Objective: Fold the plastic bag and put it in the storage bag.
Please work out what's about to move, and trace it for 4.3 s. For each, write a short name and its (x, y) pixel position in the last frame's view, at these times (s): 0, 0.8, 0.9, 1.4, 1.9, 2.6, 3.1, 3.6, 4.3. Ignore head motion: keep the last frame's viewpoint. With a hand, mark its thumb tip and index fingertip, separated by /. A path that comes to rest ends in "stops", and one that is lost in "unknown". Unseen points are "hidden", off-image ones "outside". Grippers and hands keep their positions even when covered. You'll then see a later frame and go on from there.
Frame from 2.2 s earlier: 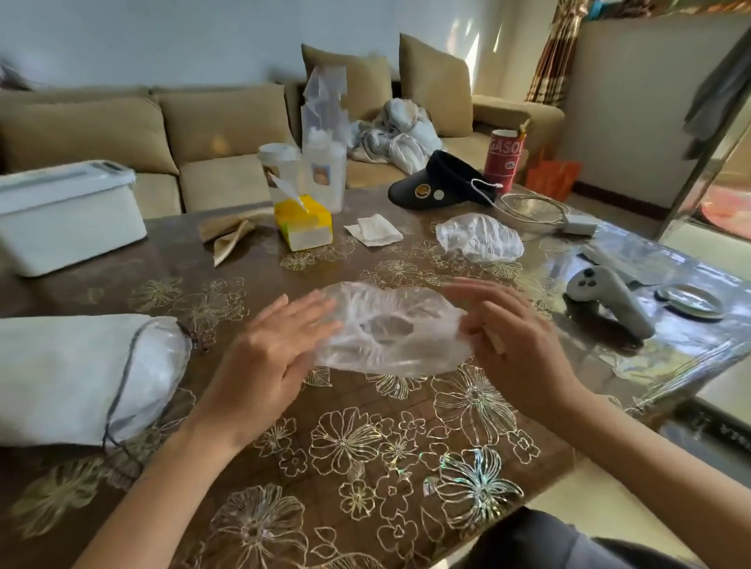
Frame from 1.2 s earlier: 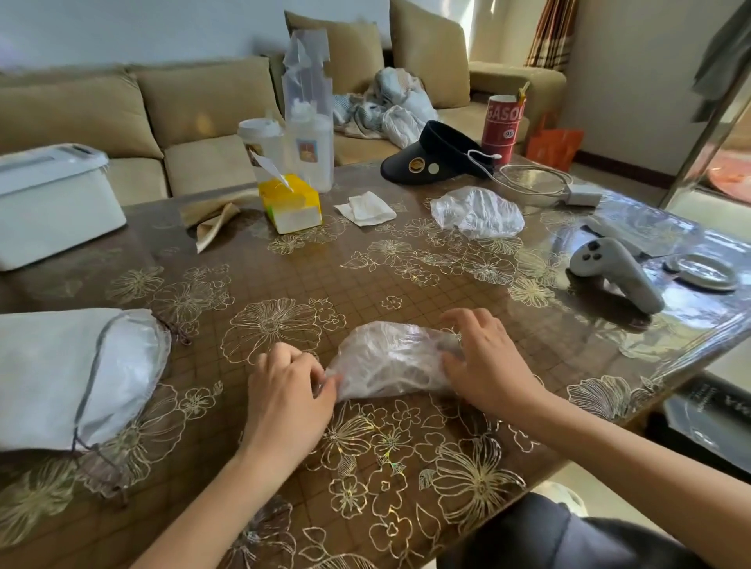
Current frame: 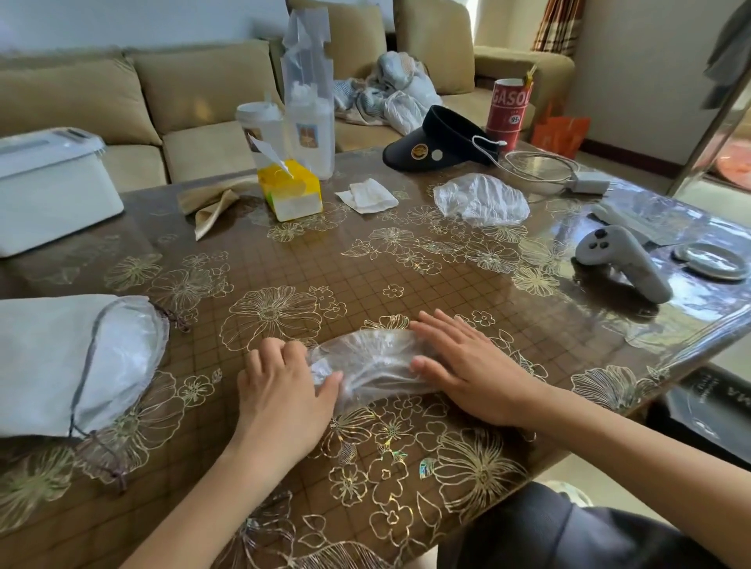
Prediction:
translucent plastic bag: (370, 365) (396, 429) (394, 414) (376, 400) (367, 406) (367, 382) (373, 364) (366, 358) (295, 335)
left hand: (342, 358)/(311, 339) (328, 337)/(325, 319) (336, 337)/(339, 329) (357, 349)/(352, 344) (378, 393)/(364, 367) (343, 347)/(383, 360) (358, 350)/(362, 339) (344, 349)/(387, 335) (324, 358)/(313, 323)
right hand: (409, 358)/(402, 311) (352, 383)/(362, 378) (359, 365)/(367, 364) (383, 345)/(364, 343) (384, 305)/(353, 305) (390, 378)/(373, 372) (404, 318)/(371, 311) (376, 346)/(381, 338) (293, 350)/(302, 317)

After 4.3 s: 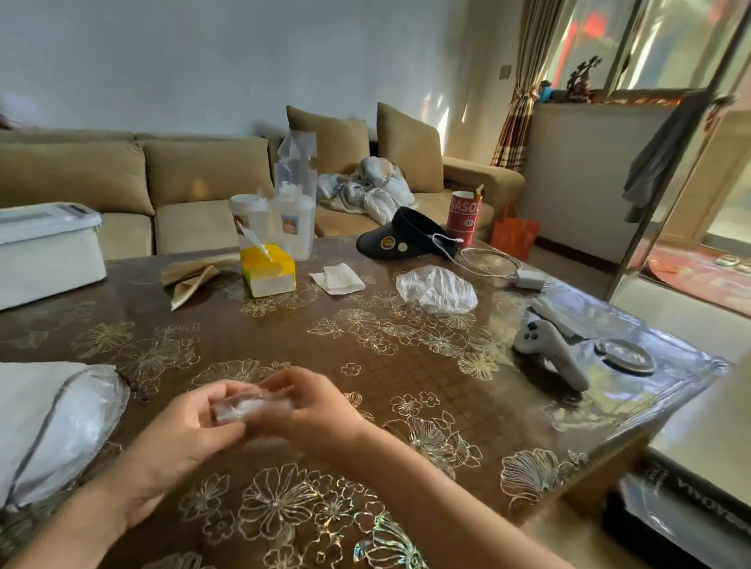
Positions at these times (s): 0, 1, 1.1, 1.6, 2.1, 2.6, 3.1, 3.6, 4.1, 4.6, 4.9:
translucent plastic bag: (250, 407) (102, 462) (87, 500) hidden hidden hidden hidden hidden hidden hidden hidden
translucent plastic bag: (437, 289) (437, 289) (437, 289) (437, 289) (437, 289) (437, 289) (437, 289) (366, 328) (302, 469) (300, 520) (311, 520)
white drawstring storage bag: (45, 425) (45, 425) outside outside (1, 437) (15, 438) stops
left hand: (273, 430)/(269, 396) (15, 434)/(20, 378) (28, 447)/(40, 390) (52, 557)/(71, 484) (86, 470)/(28, 426) (339, 369)/(317, 337) (338, 350)/(338, 338) (303, 306)/(283, 311) (223, 446)/(223, 432) (315, 474)/(308, 420) (304, 468)/(289, 414)
right hand: (246, 421)/(260, 389) (93, 447)/(114, 453) (62, 473)/(82, 477) (70, 488)/(69, 508) (187, 445)/(170, 462) (400, 358)/(392, 340) (396, 311)/(408, 302) (376, 293)/(371, 275) (345, 408)/(349, 385) (295, 521)/(327, 438) outside/(338, 461)

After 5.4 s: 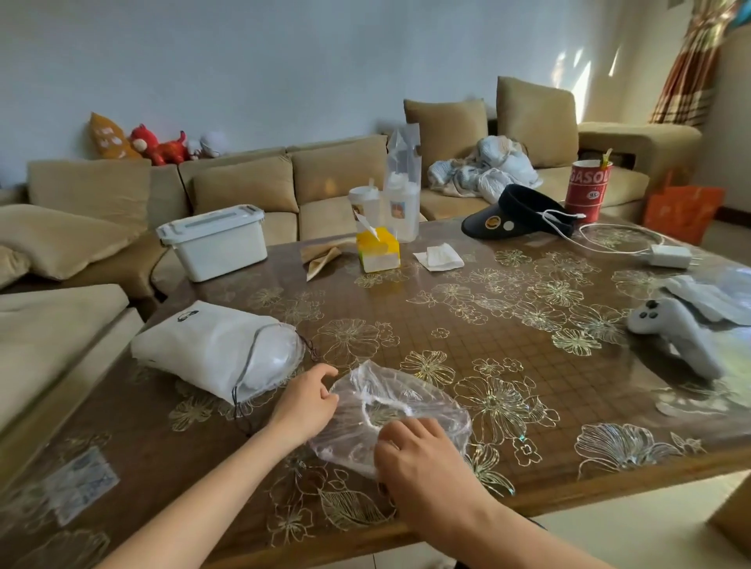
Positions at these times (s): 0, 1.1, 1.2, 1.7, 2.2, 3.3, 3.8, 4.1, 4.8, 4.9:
translucent plastic bag: (385, 414) (406, 429) (410, 430) (411, 409) (393, 376) (325, 420) (309, 437) (308, 429) (366, 406) (359, 403)
left hand: (335, 388)/(336, 362) (366, 430)/(345, 445) (358, 433)/(343, 426) (367, 413)/(359, 398) (334, 362)/(339, 354) (336, 363)/(341, 359) (307, 346)/(334, 375) (333, 407)/(328, 394) (363, 394)/(368, 392) (363, 385)/(377, 390)
right hand: (384, 504)/(384, 486) (450, 418)/(478, 450) (467, 411)/(484, 433) (426, 419)/(453, 400) (423, 437)/(412, 412) (325, 371)/(325, 363) (361, 381)/(322, 384) (348, 393)/(320, 354) (378, 385)/(366, 377) (375, 391)/(363, 388)

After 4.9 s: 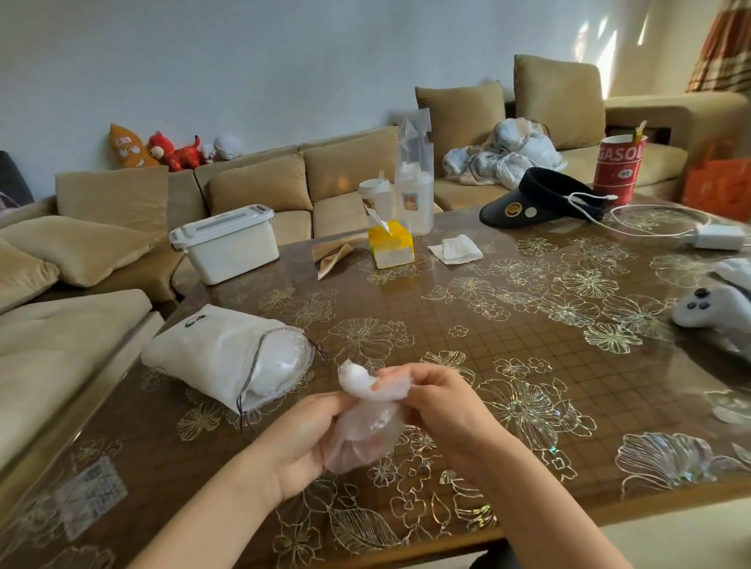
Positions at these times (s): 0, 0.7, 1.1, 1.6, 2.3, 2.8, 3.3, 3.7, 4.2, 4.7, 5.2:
translucent plastic bag: (366, 418) (352, 409) (339, 400) (304, 411) (316, 381) hidden hidden hidden hidden hidden hidden
white drawstring storage bag: (227, 355) (227, 355) (227, 355) (227, 355) (227, 355) (235, 379) (239, 386) (236, 386) (240, 391) (239, 390) (233, 379)
left hand: (372, 395)/(388, 400) (353, 408)/(353, 387) (339, 415)/(343, 393) (294, 420)/(303, 396) (254, 361)/(237, 326) (254, 394)/(256, 355) (275, 447)/(253, 401) (291, 405)/(277, 349) (234, 448)/(191, 398) (185, 478)/(205, 485) (91, 514)/(102, 542)
right hand: (386, 400)/(370, 400) (375, 378)/(353, 366) (357, 409)/(346, 394) (328, 413)/(300, 411) (315, 378)/(322, 370) (257, 391)/(252, 414) (350, 387)/(334, 367) (330, 396)/(325, 400) (329, 412)/(334, 430) (335, 397)/(343, 410) (376, 359)/(379, 369)

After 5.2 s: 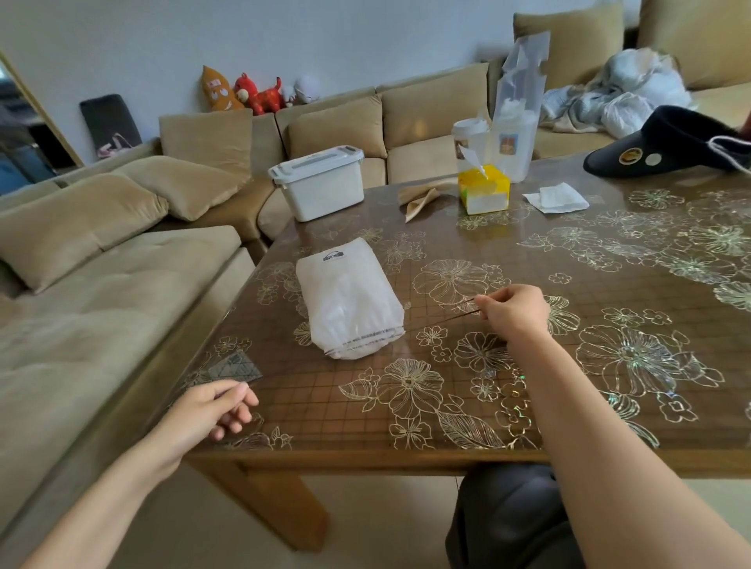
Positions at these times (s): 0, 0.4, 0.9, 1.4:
white drawstring storage bag: (349, 297) (363, 295) (393, 285) (587, 232)
left hand: (243, 386)/(253, 407) (280, 348)/(286, 342) (411, 265)/(398, 287) (521, 217)/(520, 233)
right hand: (477, 294)/(480, 304) (530, 275)/(534, 275) (467, 291)/(480, 284) (593, 215)/(624, 225)

